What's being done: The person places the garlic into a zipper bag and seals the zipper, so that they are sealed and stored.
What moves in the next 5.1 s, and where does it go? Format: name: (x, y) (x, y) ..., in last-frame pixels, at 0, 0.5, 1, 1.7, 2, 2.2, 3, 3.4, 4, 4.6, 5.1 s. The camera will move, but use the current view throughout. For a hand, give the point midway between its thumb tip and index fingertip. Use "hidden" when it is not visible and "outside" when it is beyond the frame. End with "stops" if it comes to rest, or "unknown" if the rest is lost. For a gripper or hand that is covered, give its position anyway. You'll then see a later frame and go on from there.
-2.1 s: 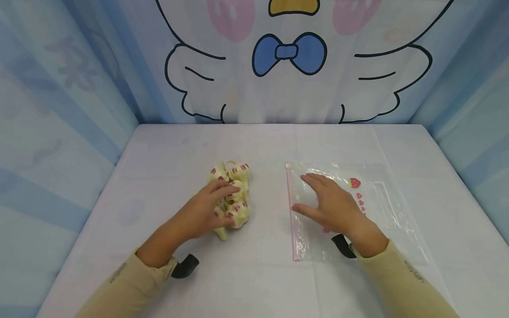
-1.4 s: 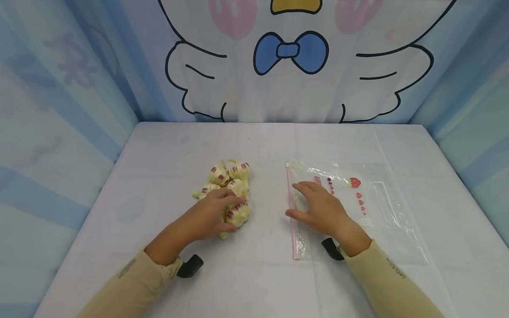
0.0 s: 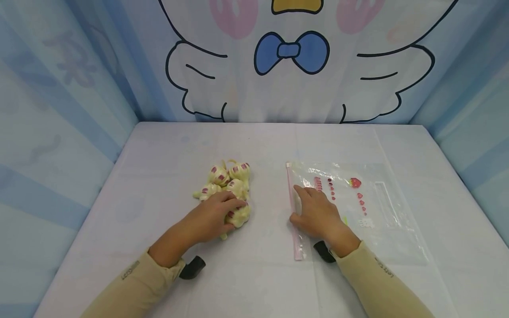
clear zipper bag with pink seal and strawberry print: (354, 211) (354, 209) (354, 209) (355, 209) (355, 208) (355, 208) (353, 209) (353, 209) (348, 207) (342, 207) (336, 204)
garlic bulb with purple marks: (239, 213) (239, 214) (239, 214) (243, 214) (253, 213) (259, 209) (276, 197) (283, 189) (286, 194) (286, 199) (285, 204)
left hand: (242, 216) (242, 216) (242, 216) (247, 215) (255, 213) (261, 210) (275, 199) (280, 191) (283, 197) (285, 199) (287, 203)

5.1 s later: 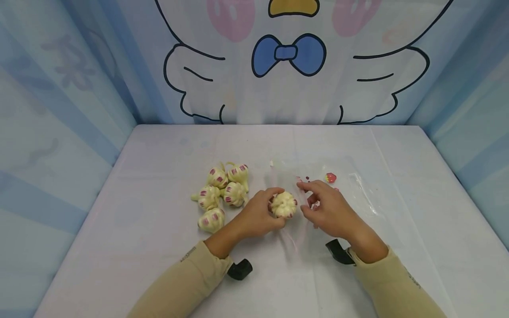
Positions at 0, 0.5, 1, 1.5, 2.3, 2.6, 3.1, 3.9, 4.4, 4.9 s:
clear zipper bag with pink seal and strawberry print: (334, 205) (332, 203) (331, 199) (333, 197) (337, 197) (335, 197) (329, 196) (323, 195) (327, 194) (331, 192)
garlic bulb with purple marks: (283, 205) (281, 204) (278, 203) (278, 204) (290, 198) (295, 198) (300, 199) (303, 203) (308, 202) (313, 202)
left hand: (285, 204) (283, 205) (281, 203) (280, 203) (291, 199) (295, 199) (297, 200) (300, 200) (306, 194) (295, 191)
right hand: (301, 196) (308, 195) (323, 189) (327, 183) (315, 185) (312, 185) (309, 183) (303, 182) (305, 180) (311, 177)

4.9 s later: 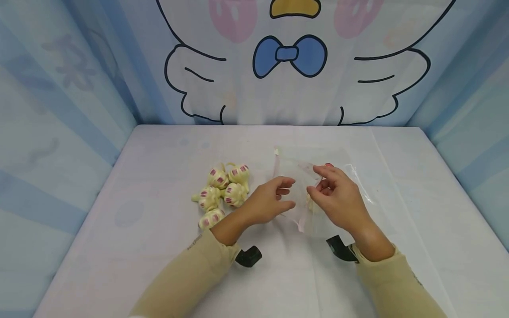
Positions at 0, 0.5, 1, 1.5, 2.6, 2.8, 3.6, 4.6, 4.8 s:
garlic bulb with purple marks: (211, 219) (211, 219) (211, 219) (211, 219) (216, 225) (218, 225) (232, 226) (235, 228) (235, 228)
left hand: (296, 192) (266, 192) (240, 203) (219, 211) (223, 224) (226, 225) (229, 224) (241, 228) (242, 228)

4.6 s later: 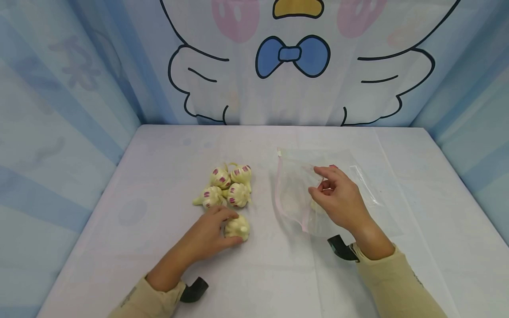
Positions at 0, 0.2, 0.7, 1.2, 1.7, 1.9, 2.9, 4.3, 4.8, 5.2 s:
garlic bulb with purple marks: (237, 228) (237, 228) (240, 228) (247, 222) (259, 215) (261, 209) (293, 197) (308, 202) stops
left hand: (243, 228) (244, 227) (248, 225) (247, 221) (248, 215) (250, 211) (281, 199) (298, 199) stops

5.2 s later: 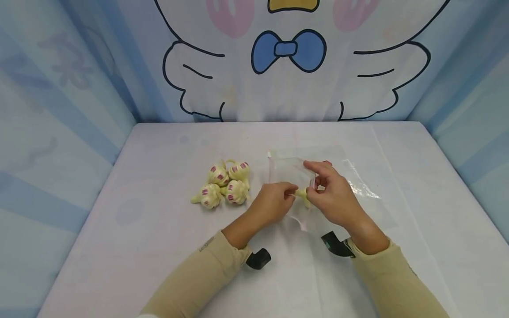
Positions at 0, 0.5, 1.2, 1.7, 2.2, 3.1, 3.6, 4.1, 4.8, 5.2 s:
garlic bulb with purple marks: (210, 196) (210, 196) (210, 196) (210, 196) (210, 196) (210, 196) (209, 196) (206, 195) (214, 190) (225, 190)
left hand: (297, 192) (307, 197) (307, 195) (288, 193) (253, 195) (207, 193) (205, 193) (199, 193) (204, 185) (215, 185)

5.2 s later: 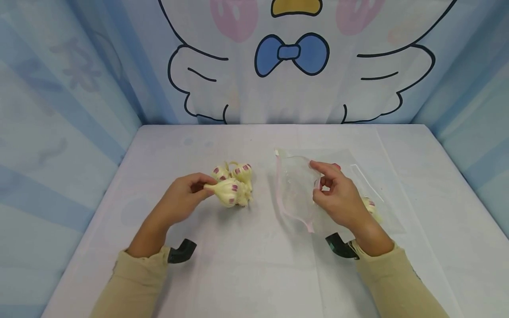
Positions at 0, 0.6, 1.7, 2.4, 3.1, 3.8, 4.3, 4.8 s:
garlic bulb with purple marks: (227, 192) (257, 190) (289, 200) (300, 203) (306, 204) (308, 205) stops
left hand: (217, 186) (245, 186) (277, 192) (287, 195) (295, 201) (299, 199) (302, 206) (304, 204)

